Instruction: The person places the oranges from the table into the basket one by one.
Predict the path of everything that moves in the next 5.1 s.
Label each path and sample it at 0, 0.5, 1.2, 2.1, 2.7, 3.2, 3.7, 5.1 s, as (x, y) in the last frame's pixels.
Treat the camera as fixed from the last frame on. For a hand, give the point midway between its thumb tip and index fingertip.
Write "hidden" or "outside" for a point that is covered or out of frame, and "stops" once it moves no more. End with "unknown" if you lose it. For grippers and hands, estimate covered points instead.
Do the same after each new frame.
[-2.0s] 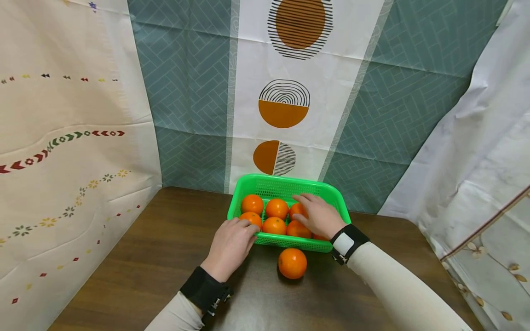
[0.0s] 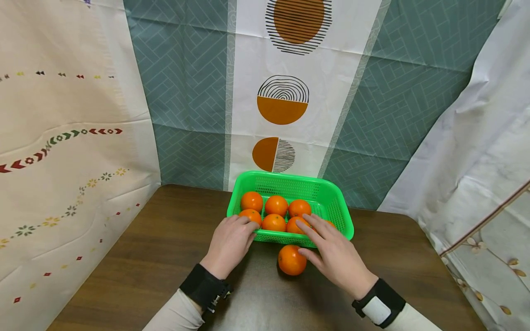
right hand: (296, 238) (294, 249) (290, 261) (283, 271) stops

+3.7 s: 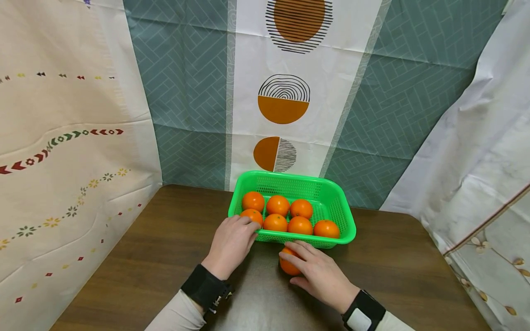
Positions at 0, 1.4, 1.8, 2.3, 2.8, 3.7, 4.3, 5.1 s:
orange: (293, 260) hidden (294, 262) (296, 263) (298, 261) (310, 236) (322, 208) (326, 203)

